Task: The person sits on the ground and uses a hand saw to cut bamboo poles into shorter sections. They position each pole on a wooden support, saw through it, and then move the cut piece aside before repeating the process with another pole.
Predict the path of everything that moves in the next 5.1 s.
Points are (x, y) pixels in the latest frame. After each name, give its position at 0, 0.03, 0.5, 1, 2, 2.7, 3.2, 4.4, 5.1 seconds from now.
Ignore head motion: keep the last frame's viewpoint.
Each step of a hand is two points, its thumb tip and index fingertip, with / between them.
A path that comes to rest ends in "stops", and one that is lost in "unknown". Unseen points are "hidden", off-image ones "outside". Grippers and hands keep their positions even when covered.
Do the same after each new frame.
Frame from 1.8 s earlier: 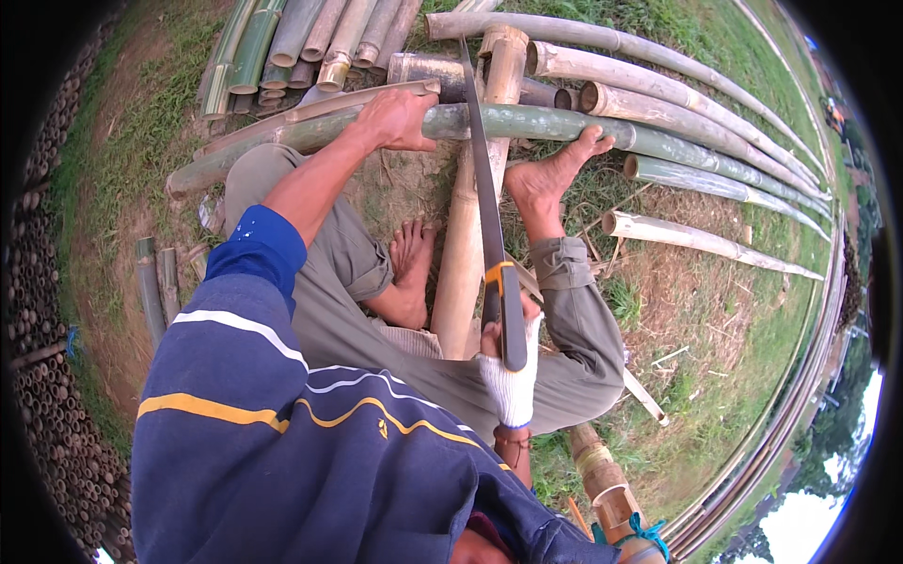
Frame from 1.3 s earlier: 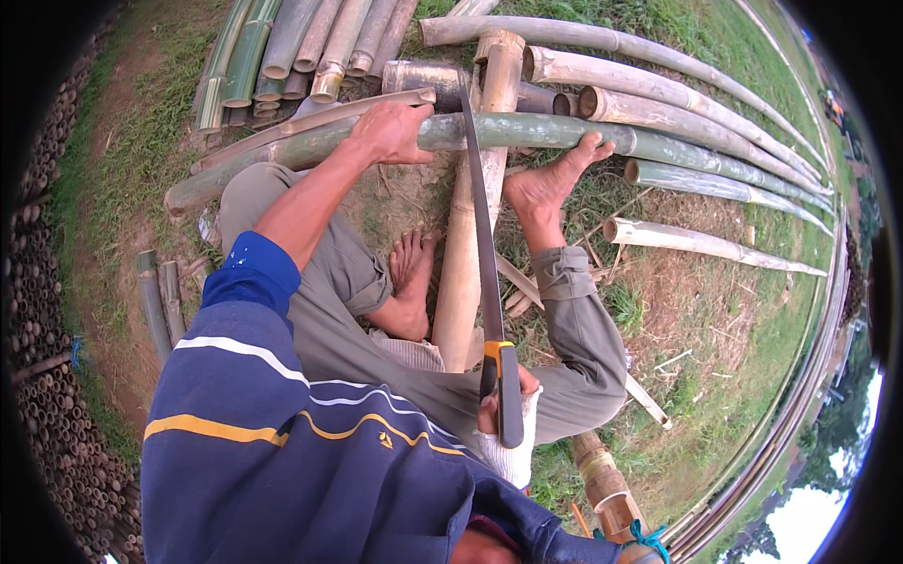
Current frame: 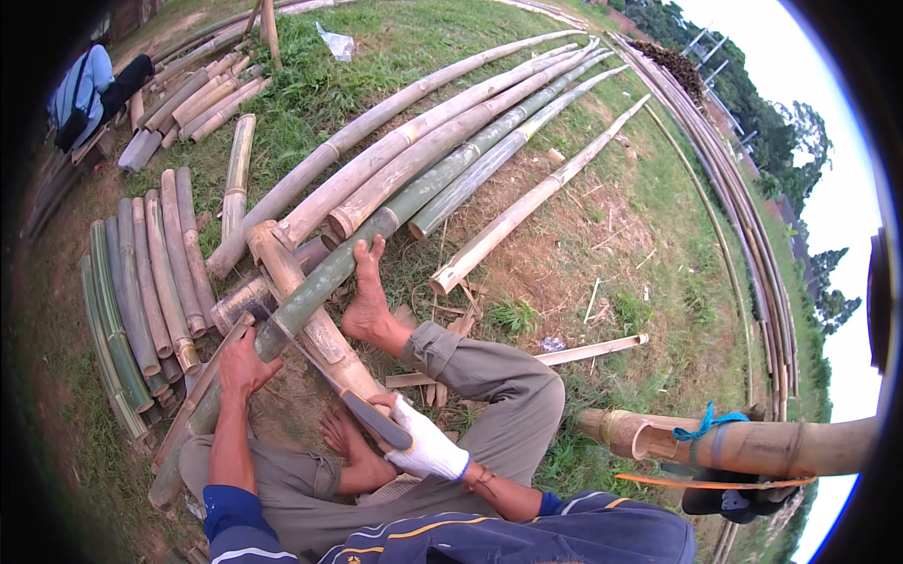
hand saw with black and yellow handle: (332, 381) (311, 357) (376, 411) (387, 412) (327, 375) (374, 410) (304, 329) (298, 335) (295, 332)
right hand: (378, 443)/(369, 400) (361, 424)/(353, 383) (432, 469)/(417, 429) (433, 467)/(420, 432) (381, 433)/(370, 395) (431, 468)/(417, 432) (341, 386)/(332, 353) (335, 405)/(339, 365) (335, 405)/(338, 362)

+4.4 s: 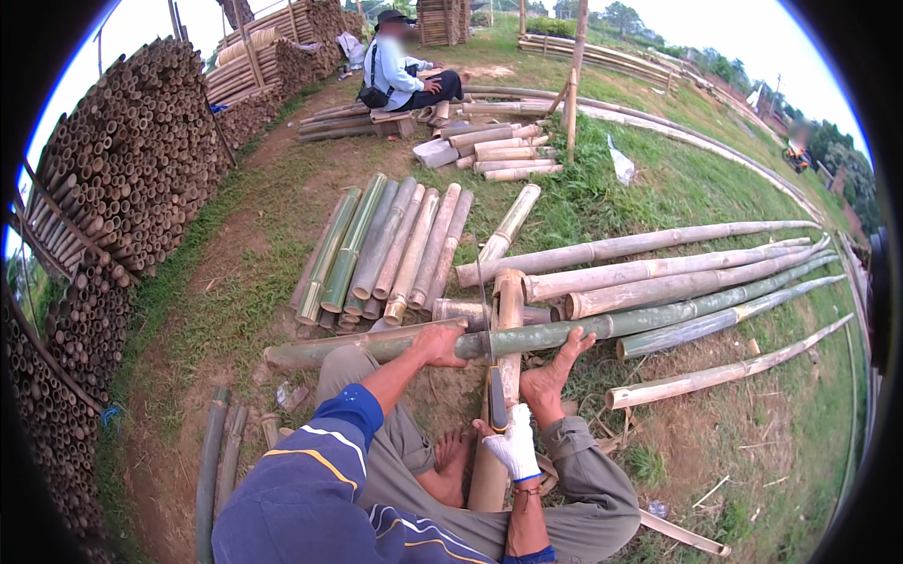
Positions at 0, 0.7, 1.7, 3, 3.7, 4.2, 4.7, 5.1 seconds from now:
right hand: (473, 423)/(500, 401) (473, 424)/(501, 398) (475, 423)/(502, 400) (478, 441)/(500, 408) (486, 434)/(498, 405) (486, 431)/(502, 400) (484, 420)/(501, 405) (487, 420)/(501, 406)

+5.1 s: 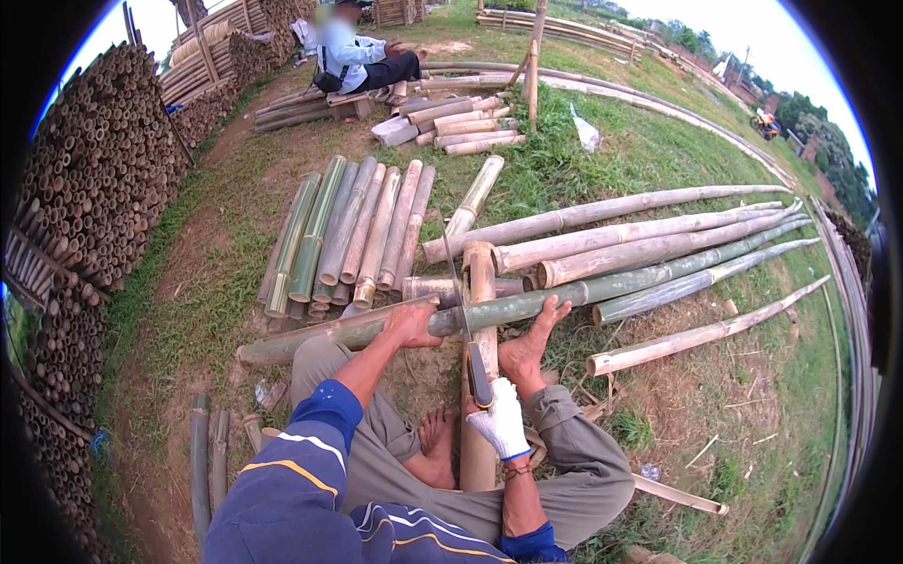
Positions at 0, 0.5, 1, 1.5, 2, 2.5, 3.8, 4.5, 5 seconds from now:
hand saw with black and yellow handle: (468, 334) (469, 336) (469, 335) (470, 335) (466, 316) (488, 404) (473, 337) (467, 335) (470, 308)
right hand: (469, 398)/(482, 382) (467, 397)/(479, 376) (464, 396)/(480, 375) (462, 394)/(477, 373) (463, 379)/(480, 347) (487, 482)/(509, 445) (478, 407)/(489, 376) (470, 409)/(485, 375) (470, 369)/(485, 342)

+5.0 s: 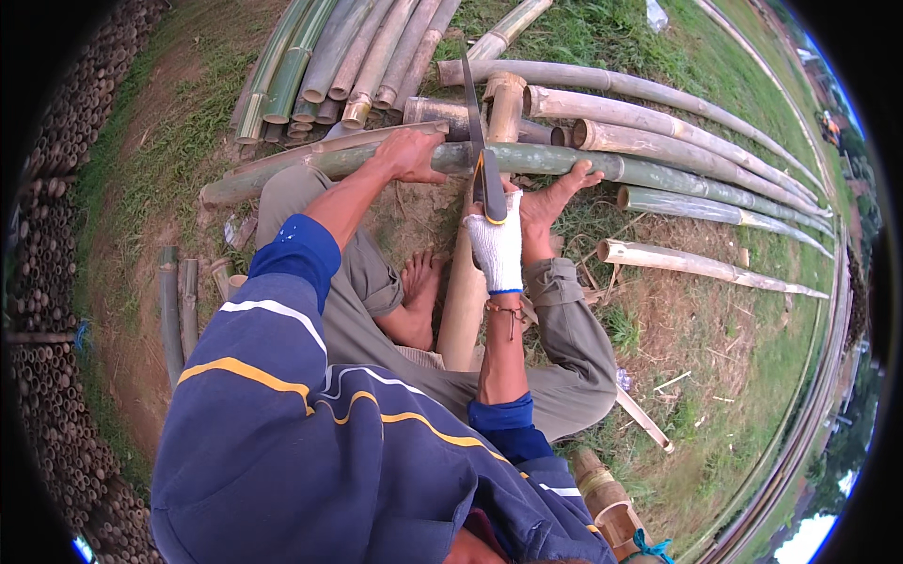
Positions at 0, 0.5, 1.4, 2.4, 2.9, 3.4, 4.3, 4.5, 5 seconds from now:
hand saw with black and yellow handle: (481, 147) (475, 155) (475, 268) (468, 161) (474, 154) (478, 158) (478, 267) (472, 203) (478, 260)
long green bamboo pole: (545, 159) (541, 157) (532, 153) (536, 151) (543, 154) (546, 158) (529, 151) stops
right hand: (468, 219)/(492, 189) (472, 237)/(493, 203) (472, 349)/(492, 312) (459, 245)/(480, 211) (464, 229)/(483, 198) (468, 241)/(487, 211) (481, 348)/(499, 314) (477, 277)/(494, 251) (479, 327)/(496, 299)

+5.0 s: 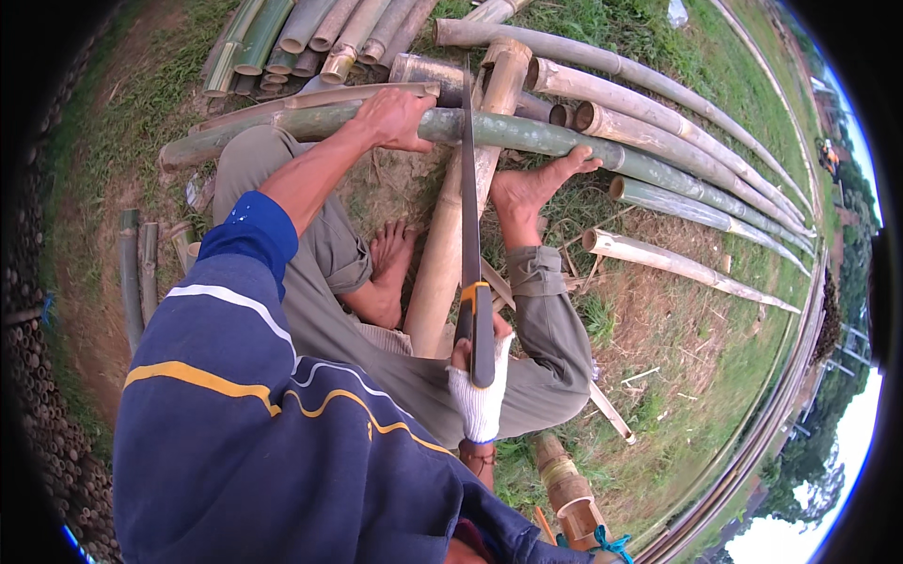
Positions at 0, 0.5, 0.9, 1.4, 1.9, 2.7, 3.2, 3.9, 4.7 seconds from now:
hand saw with black and yellow handle: (471, 247) (471, 293) (479, 165) (490, 137) (493, 142) (477, 173) (483, 143) (468, 260) (464, 211)
long green bamboo pole: (542, 138) (551, 145) (552, 138) (558, 146) (561, 151) (549, 140) (555, 142) (542, 143) (553, 148)
left hand: (434, 149)/(428, 110) (435, 146)/(432, 108) (436, 133)/(433, 95) (440, 139)/(442, 99) (441, 145)/(440, 106) (439, 142)/(442, 103) (440, 143)/(444, 102) (428, 148)/(429, 112) (428, 145)/(427, 113)
right hand: (461, 320)/(484, 292) (457, 373)/(483, 340) (457, 253)/(484, 220) (458, 210)/(488, 182) (460, 222)/(491, 191) (457, 257)/(485, 222) (456, 221)/(487, 187) (454, 356)/(485, 318) (437, 294)/(468, 265)

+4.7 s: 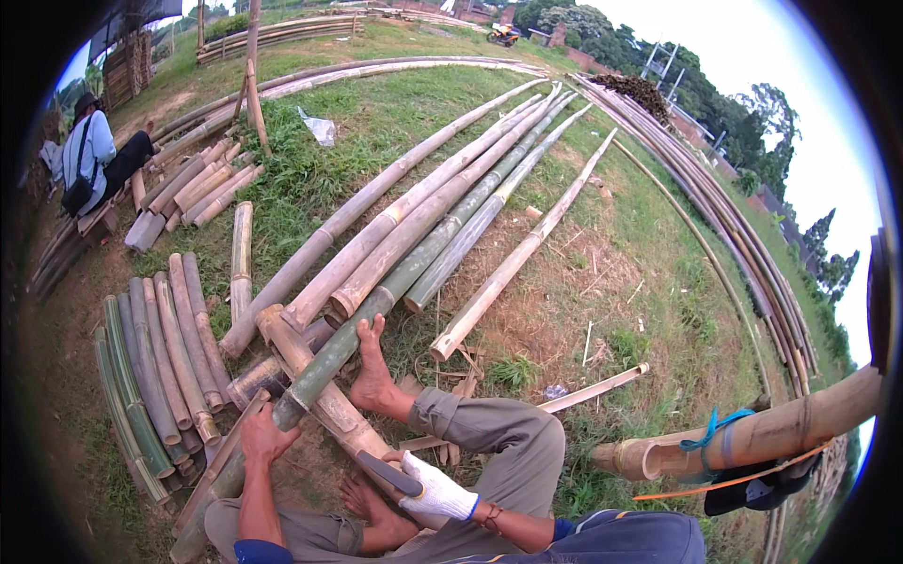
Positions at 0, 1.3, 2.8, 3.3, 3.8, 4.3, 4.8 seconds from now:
hand saw with black and yellow handle: (346, 444) (326, 417) (398, 477) (388, 470) (333, 424) (349, 438) (317, 431)
left hand: (294, 430)/(272, 413) (300, 424)/(276, 403) (295, 426)/(270, 408) (295, 427)/(270, 409) (286, 440)/(261, 402) (305, 426)/(277, 402) (219, 367)/(221, 369)
right hand: (393, 495)/(387, 463) (374, 464)/(360, 435) (468, 522)/(447, 492) (441, 510)/(423, 480) (377, 470)/(363, 436) (388, 480)/(375, 454) (388, 504)/(371, 464)

